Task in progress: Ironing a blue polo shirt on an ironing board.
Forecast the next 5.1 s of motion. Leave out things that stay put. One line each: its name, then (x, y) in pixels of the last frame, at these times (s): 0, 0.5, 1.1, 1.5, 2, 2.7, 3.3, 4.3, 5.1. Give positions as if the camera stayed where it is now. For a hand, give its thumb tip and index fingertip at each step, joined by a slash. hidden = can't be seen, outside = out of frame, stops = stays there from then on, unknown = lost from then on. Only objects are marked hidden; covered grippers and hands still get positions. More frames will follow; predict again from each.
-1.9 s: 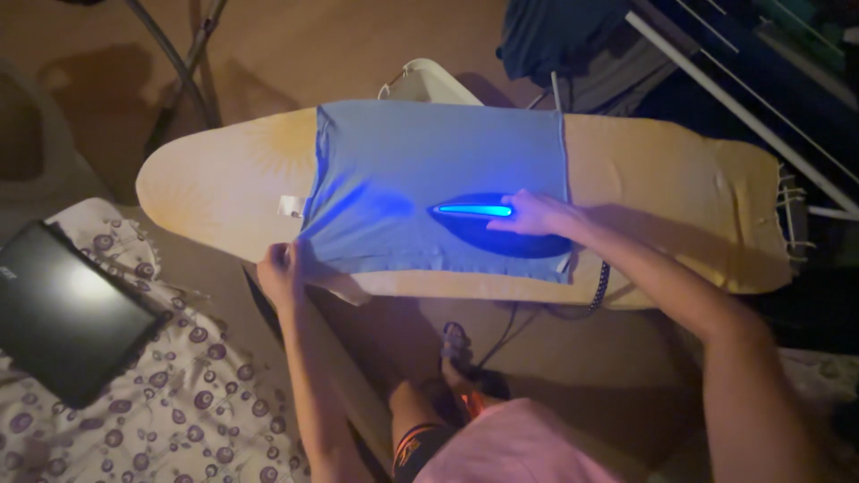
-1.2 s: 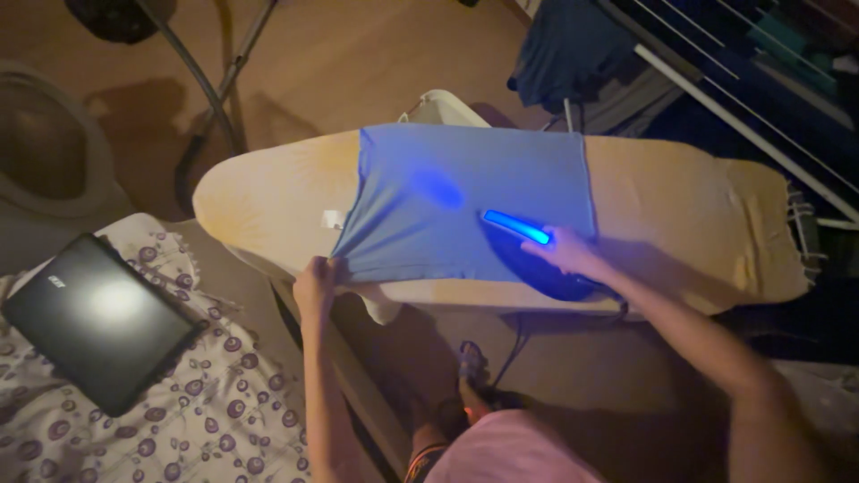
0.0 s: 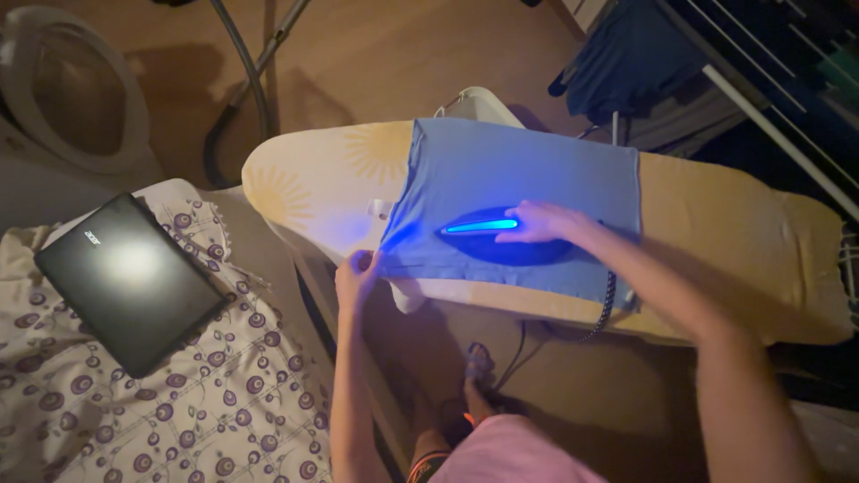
dark iron with blue light: (503, 236) (499, 273) (570, 204) (546, 255) (553, 273) (528, 199) (494, 178) (446, 170) (439, 208)
light blue polo shirt: (513, 199) (517, 210) (512, 218) (518, 210) (520, 211) (487, 222) (521, 237) (501, 221) (509, 196)
left hand: (382, 253)/(372, 255) (378, 250)/(370, 253) (374, 254)/(367, 256) (375, 253)/(366, 256) (376, 253)/(366, 253) (372, 236)/(359, 241) (419, 139)/(411, 141) (386, 196)/(382, 199) (362, 208)/(356, 210)
right hand: (498, 242)/(510, 227) (491, 281)/(505, 266) (557, 190)/(562, 186) (539, 257)/(548, 241) (541, 271)/(554, 262) (510, 178)/(526, 190) (475, 153)/(494, 172) (424, 152)/(453, 163) (422, 196)/(445, 196)

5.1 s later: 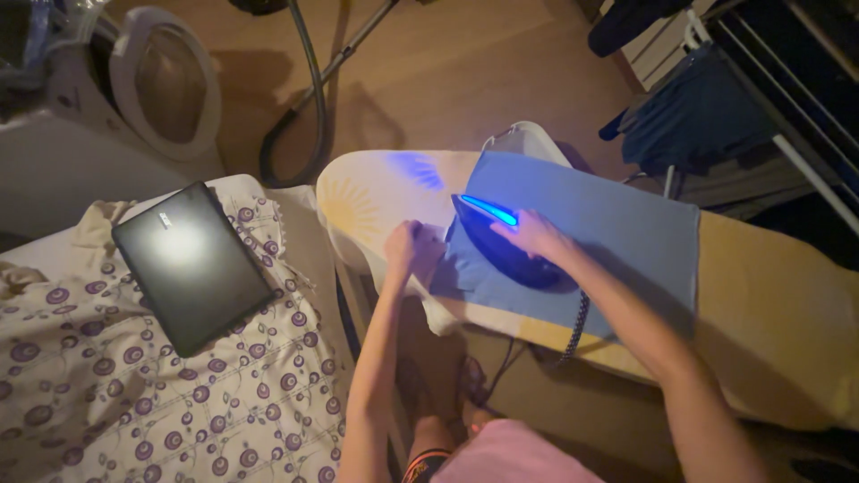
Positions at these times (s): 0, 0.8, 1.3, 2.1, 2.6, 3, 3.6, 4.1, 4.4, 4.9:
dark iron with blue light: (506, 241) (522, 266) (519, 269) (516, 271) (528, 272) (529, 274) (509, 283) (508, 293) (512, 297) (552, 277)
left hand: (425, 230)/(418, 230) (436, 277)/(423, 278) (430, 226)/(425, 225) (417, 238)/(404, 237) (451, 262)/(433, 259) (437, 262)/(433, 266) (427, 268)/(424, 270) (428, 289)/(420, 290) (428, 293)/(421, 291) (436, 244)/(426, 249)
right hand: (493, 227)/(512, 230) (511, 253)/(529, 258) (506, 259)/(521, 249) (506, 265)/(518, 251) (519, 264)/(532, 246) (518, 266)/(529, 249) (498, 278)/(511, 259) (505, 296)/(516, 280) (510, 304)/(519, 286) (537, 260)/(551, 264)

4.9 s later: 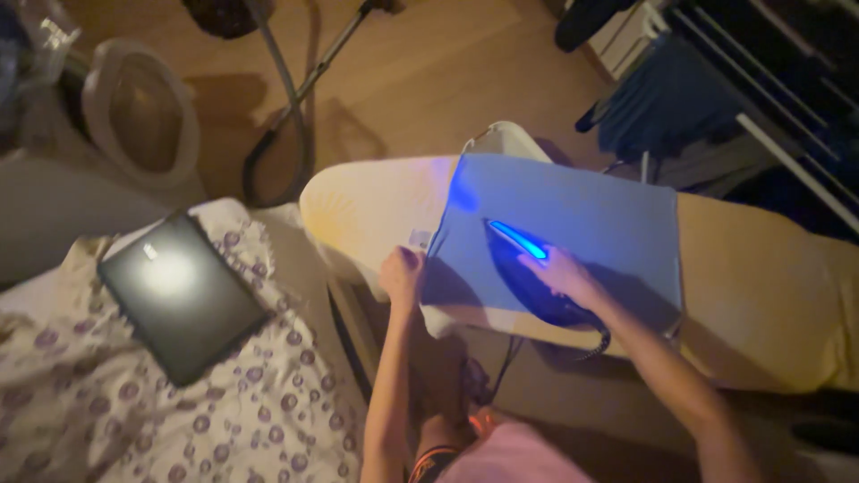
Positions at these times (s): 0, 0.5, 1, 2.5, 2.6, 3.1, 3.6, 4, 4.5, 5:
dark iron with blue light: (534, 274) (507, 215) (615, 252) (730, 296) stops
light blue polo shirt: (558, 236) (562, 241) (553, 242) (569, 184) (588, 121) (649, 238) (528, 307) (536, 263) (526, 265) (537, 263)
left hand: (418, 251)/(409, 257) (424, 252)/(416, 257) (424, 256)/(415, 259) (413, 129)/(423, 128) (417, 54)/(422, 56) (353, 268)/(372, 276) (397, 413)/(395, 404) (423, 253)/(415, 251) (426, 197)/(416, 198) (443, 283)/(425, 285)
right hand: (519, 259)/(534, 261) (494, 186)/(513, 203) (620, 219)/(623, 247) (754, 165)/(754, 162) (800, 90)/(790, 85) outside (646, 431)/(641, 433) (655, 281)/(661, 280) (652, 229)/(668, 229) (652, 332)/(658, 340)

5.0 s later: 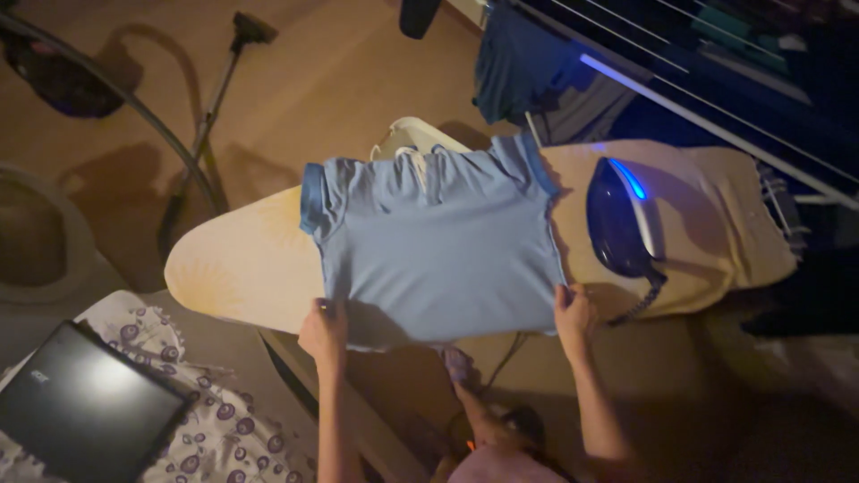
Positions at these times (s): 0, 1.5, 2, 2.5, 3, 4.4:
dark iron with blue light: (621, 219) (621, 219) (624, 234) (571, 323) (565, 271) (540, 281)
light blue polo shirt: (436, 248) (416, 251) (424, 253) (443, 233) (443, 233) (419, 251)
left hand: (341, 297)/(326, 304) (550, 207)/(554, 170) (515, 213)/(531, 191) (434, 238)/(431, 216) (436, 236)/(433, 213) (312, 229)/(305, 238)
right hand: (557, 282)/(567, 288) (582, 276)/(595, 272) (623, 211)/(636, 223) (562, 294)/(588, 295) (557, 237)/(576, 253) (526, 256)/(549, 274)

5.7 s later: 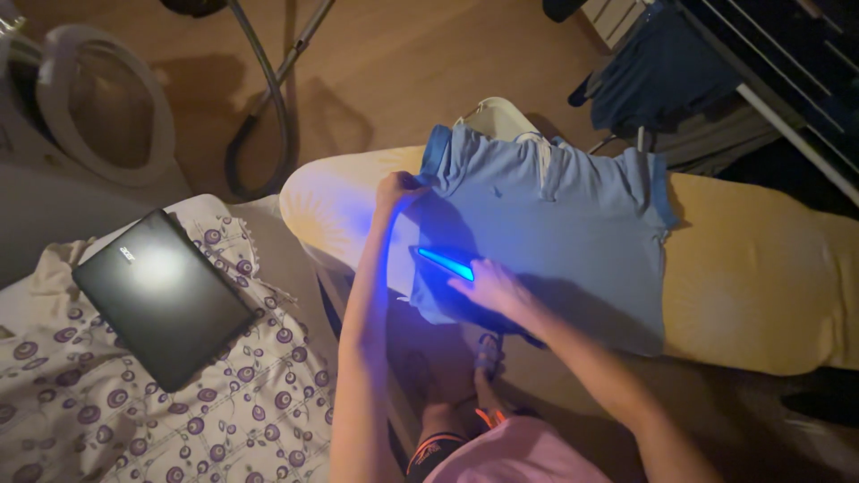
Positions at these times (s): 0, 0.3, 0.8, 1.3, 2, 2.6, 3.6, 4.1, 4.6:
dark iron with blue light: (466, 293) (472, 324) (514, 268) (622, 267) (540, 285) (661, 320) (758, 297) stops
light blue polo shirt: (544, 244) (538, 250) (546, 235) (536, 237) (541, 228) (529, 229) (549, 244) (549, 252) (533, 272)
left hand: (428, 188)/(415, 186) (427, 186)/(413, 182) (424, 184)/(412, 170) (425, 182)/(414, 174) (429, 178)/(417, 167) (427, 178)/(416, 173) (480, 128)/(463, 137) (427, 220)/(416, 208) (442, 321)/(407, 293)
right hand: (450, 282)/(473, 276) (454, 321)/(476, 309) (496, 245)/(522, 251) (615, 241)/(627, 265) (522, 267)/(542, 275) (651, 293)/(667, 310) (627, 161)/(645, 161) (708, 210)/(718, 213) (633, 327)/(679, 306)

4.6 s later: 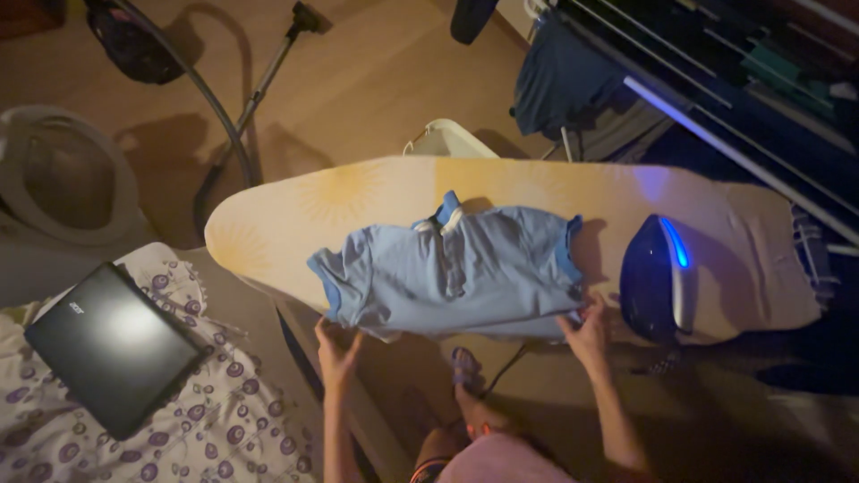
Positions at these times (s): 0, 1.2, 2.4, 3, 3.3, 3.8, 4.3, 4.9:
left hand: (369, 337)/(332, 314) (462, 215)/(458, 210) (473, 193)/(468, 187) (472, 192)/(469, 185) (470, 190)/(466, 183) (376, 232)/(370, 216) (364, 203)/(359, 206) (323, 268)/(318, 267)
right hand: (554, 319)/(591, 292) (508, 211)/(510, 204) (525, 212)/(538, 208) (521, 195)/(524, 197) (521, 199)/(526, 199) (416, 212)/(414, 206) (416, 204)/(416, 197) (419, 201)/(418, 196)

